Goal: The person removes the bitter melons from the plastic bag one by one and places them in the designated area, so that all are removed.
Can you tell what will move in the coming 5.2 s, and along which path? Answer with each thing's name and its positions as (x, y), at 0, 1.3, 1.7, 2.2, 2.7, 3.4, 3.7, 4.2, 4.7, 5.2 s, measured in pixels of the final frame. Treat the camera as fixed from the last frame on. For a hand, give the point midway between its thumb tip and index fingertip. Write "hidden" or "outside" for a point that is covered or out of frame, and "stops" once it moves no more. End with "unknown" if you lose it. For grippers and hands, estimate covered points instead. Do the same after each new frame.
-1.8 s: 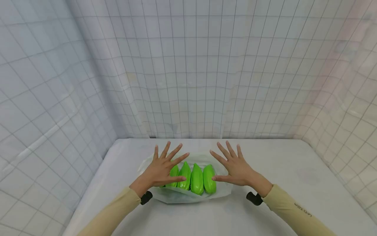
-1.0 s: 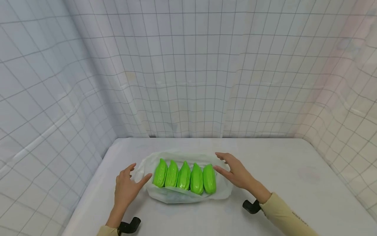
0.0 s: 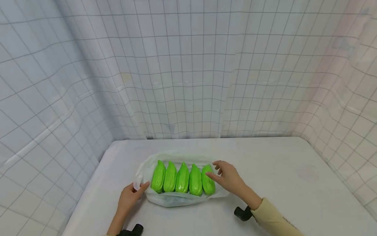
right hand: (203, 169) (203, 175) (202, 177) (202, 177) (202, 177) (201, 177) (200, 177) (199, 176) (200, 174) (201, 172)

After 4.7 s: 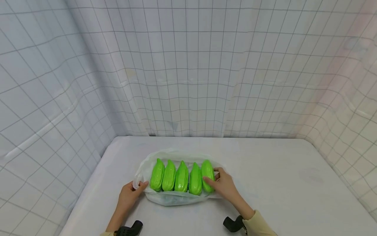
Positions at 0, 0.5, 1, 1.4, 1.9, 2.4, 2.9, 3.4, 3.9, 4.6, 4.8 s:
green bitter melon: (208, 176) (209, 173) (212, 169) (217, 166) (221, 162) (230, 158) (236, 156) (239, 158) (239, 161) (238, 166) (237, 166)
right hand: (202, 174) (203, 172) (207, 168) (212, 165) (217, 161) (225, 156) (231, 155) (234, 155) (234, 159) (233, 163) (233, 164)

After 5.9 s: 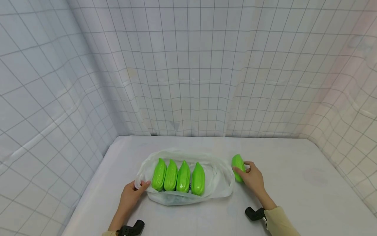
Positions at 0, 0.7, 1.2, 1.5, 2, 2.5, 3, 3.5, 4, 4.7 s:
right hand: (234, 165) (235, 166) (236, 166) (236, 166) (237, 165) (240, 160) (235, 156) (222, 161) (211, 167) (203, 170)

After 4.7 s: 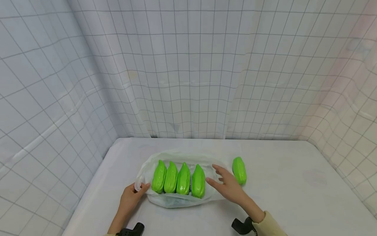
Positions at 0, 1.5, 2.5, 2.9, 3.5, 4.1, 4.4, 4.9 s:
right hand: (204, 171) (199, 175) (196, 175) (195, 176) (193, 175) (191, 176) stops

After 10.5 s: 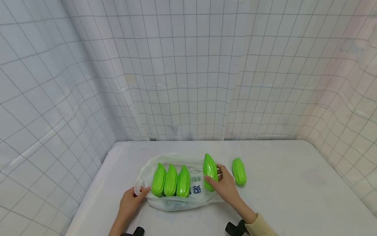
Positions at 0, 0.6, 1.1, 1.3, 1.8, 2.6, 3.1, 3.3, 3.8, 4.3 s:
green bitter melon: (210, 172) (221, 168) (231, 164) (236, 163) (245, 162) (252, 162) (253, 163) stops
right hand: (204, 171) (215, 166) (226, 163) (231, 163) (240, 161) (246, 161) (247, 162) (247, 162) (247, 163) (248, 165)

